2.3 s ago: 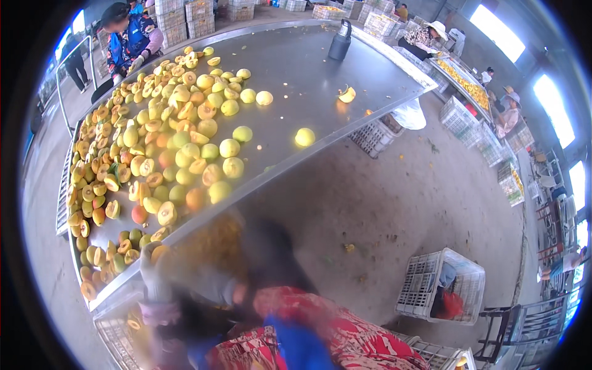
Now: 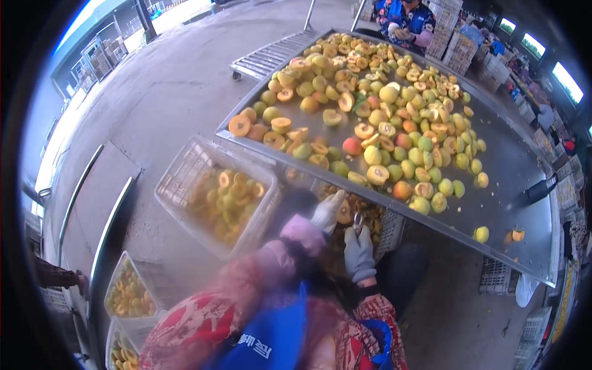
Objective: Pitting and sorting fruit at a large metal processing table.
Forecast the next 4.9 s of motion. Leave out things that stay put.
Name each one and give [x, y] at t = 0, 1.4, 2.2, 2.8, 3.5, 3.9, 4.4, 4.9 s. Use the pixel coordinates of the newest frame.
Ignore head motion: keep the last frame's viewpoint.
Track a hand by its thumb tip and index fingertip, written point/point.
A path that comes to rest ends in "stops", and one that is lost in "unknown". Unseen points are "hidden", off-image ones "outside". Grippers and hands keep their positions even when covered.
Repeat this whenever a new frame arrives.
metal pitting tool: [357, 223] hidden [362, 248] [361, 231] [361, 211] [346, 226] [339, 225] [339, 231]
orange peach half: [343, 212] [341, 219] [355, 219] hidden hidden hidden hidden hidden
pale yellow peach half: [377, 174] [377, 174] [377, 174] [377, 176] [344, 209] [344, 217] [341, 214] [338, 222]
left hand: [339, 195]/[346, 198] [339, 195]/[342, 202] [352, 190]/[357, 205] [377, 185]/[366, 175] [337, 194]/[347, 197] [339, 198]/[345, 202] [335, 193]/[342, 201] [335, 196]/[337, 204]
right hand: [347, 233]/[349, 233] [333, 235]/[331, 239] [366, 238]/[353, 252] [339, 236]/[336, 237] [354, 221]/[348, 219] [343, 231]/[344, 234] [336, 228]/[337, 228] [332, 235]/[331, 236]

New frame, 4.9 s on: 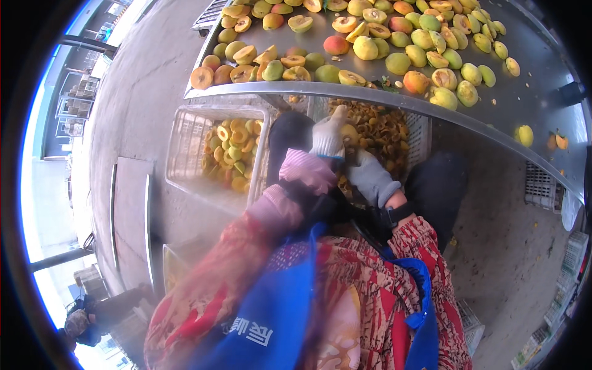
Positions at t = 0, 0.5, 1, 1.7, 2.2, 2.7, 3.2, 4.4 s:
metal pitting tool: [352, 146] [353, 155] [356, 155] [355, 157] [351, 146] [348, 132] [348, 137] [358, 150]
red-skinned peach half: [336, 44] [336, 44] [336, 44] [336, 44] [334, 74] [331, 109] [342, 127] [359, 136]
left hand: [337, 105]/[345, 114] [342, 106]/[353, 122] [359, 114]/[367, 132] [245, 84]/[244, 86] [342, 54]/[338, 45] [321, 89]/[336, 90] [333, 110]/[344, 110] [361, 114]/[369, 125]
right hand: [345, 154]/[346, 154] [347, 167]/[349, 173] [354, 171]/[366, 176] [352, 171]/[361, 153] [346, 158]/[351, 153] [343, 145]/[345, 151] [341, 149]/[350, 146] [354, 165]/[362, 169]

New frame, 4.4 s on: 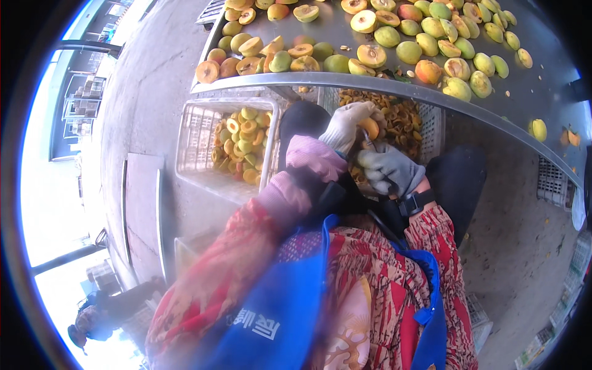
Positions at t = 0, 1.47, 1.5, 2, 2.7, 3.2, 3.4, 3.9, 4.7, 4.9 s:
metal pitting tool: [367, 142] [356, 144] [351, 141] [398, 116] [374, 125] [367, 128] [367, 129] [366, 132] [364, 137] [361, 128]
yellow-green peach half: [387, 36] [387, 36] [387, 36] [380, 32] [357, 110] [365, 115] [364, 114] [366, 116] [367, 124] [360, 120]
left hand: [370, 105]/[378, 117] [317, 19]/[312, 15] [325, 7]/[319, 4] [377, 31]/[372, 22] [332, 91]/[352, 95] [349, 94]/[358, 94] [348, 91]/[357, 95] [345, 91]/[359, 97] [352, 90]/[366, 105] [339, 95]/[358, 101]
right hand: [364, 158]/[372, 162] [353, 155]/[356, 144] [352, 154]/[355, 142] [391, 119]/[385, 117] [366, 138]/[370, 141] [361, 139]/[371, 130] [362, 138]/[368, 130] [363, 139]/[370, 137] [362, 147]/[367, 156] [360, 142]/[366, 151]

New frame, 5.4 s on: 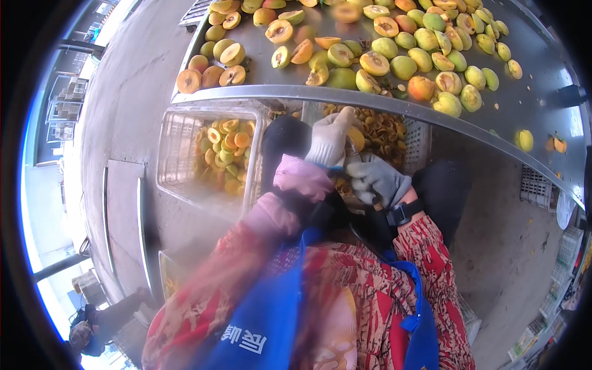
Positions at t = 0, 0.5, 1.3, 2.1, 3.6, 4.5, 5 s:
metal pitting tool: [352, 153] [352, 168] [362, 165] [362, 141] [347, 144] [350, 153] [354, 158]
yellow-green peach half: [354, 139] [358, 151] [362, 135] hidden hidden hidden hidden
yellow peach half: [375, 63] [375, 63] [375, 63] [376, 63] [345, 132] [349, 135] [358, 144]
left hand: [345, 106]/[354, 120] [356, 123]/[359, 135] [337, 100]/[364, 112] [380, 62]/[362, 49] [335, 112]/[339, 110] [344, 118]/[348, 116] [357, 123]/[364, 126]
right hand: [350, 168]/[353, 173] [351, 182]/[355, 187] [353, 187]/[346, 188] [357, 154]/[362, 149] [344, 145]/[345, 152] [343, 163]/[341, 165] [352, 172]/[350, 182]

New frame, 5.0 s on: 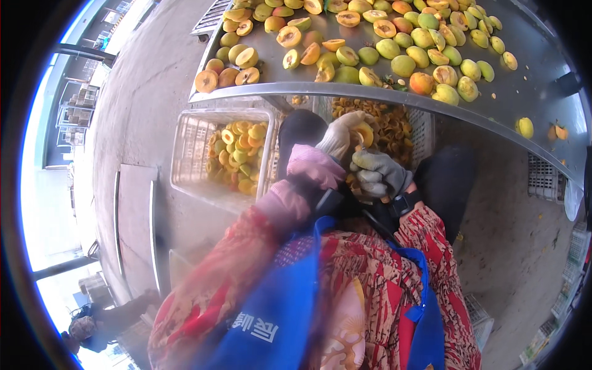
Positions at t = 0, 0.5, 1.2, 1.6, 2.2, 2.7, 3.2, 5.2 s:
metal pitting tool: [359, 146] [357, 142] [356, 137] [358, 128] [355, 131] [355, 139] [357, 146] [382, 119]
yellow peach half: [363, 134] [269, 107] hidden hidden hidden hidden hidden hidden
orange peach half: [334, 44] [334, 44] [337, 43] [341, 100] [351, 121] [351, 122] [358, 131] hidden
orange-yellow peach half: [310, 54] [310, 54] [310, 54] [310, 54] [310, 54] [310, 54] [310, 54] [357, 121]
left hand: [361, 116]/[368, 119] [259, 84]/[262, 83] [342, 48]/[334, 35] [342, 89]/[347, 84] [342, 104]/[348, 101] [343, 98]/[353, 107] [357, 107]/[362, 122] [333, 99]/[358, 107]
right hand: [358, 159]/[357, 168] [356, 170]/[360, 160] [350, 150]/[354, 143] [350, 142]/[351, 138] [350, 141]/[356, 137] [350, 148]/[346, 150] [355, 158]/[362, 163] [373, 128]/[371, 130]

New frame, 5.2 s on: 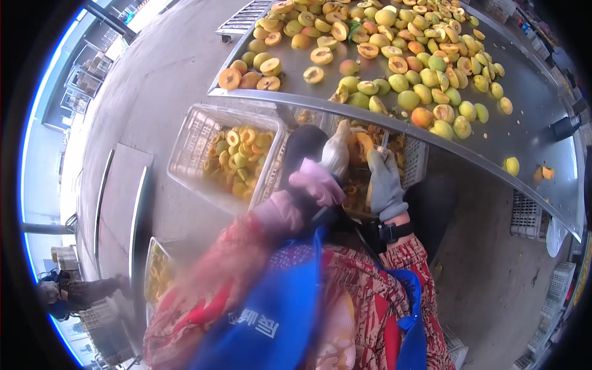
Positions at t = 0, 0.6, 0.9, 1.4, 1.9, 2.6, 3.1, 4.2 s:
metal pitting tool: [383, 148] [386, 160] [397, 161] [428, 157] [373, 153] [364, 158] [360, 160] [363, 168]
golden peach half: [321, 55] [321, 55] [321, 55] [348, 55] [360, 145] [353, 142] [360, 143] [371, 156]
left hand: [344, 123]/[364, 134] [369, 126]/[370, 131] [346, 73]/[337, 65] [353, 60]/[346, 53] [355, 137]/[363, 138] [347, 127]/[358, 130] [352, 129]/[355, 131] [369, 142]/[373, 151]
right hand: [374, 154]/[372, 156] [370, 166]/[372, 166] [385, 161]/[383, 165] [420, 146]/[417, 150] [366, 156]/[372, 140] [357, 168]/[359, 173] [355, 157]/[354, 160] [362, 177]/[359, 187]

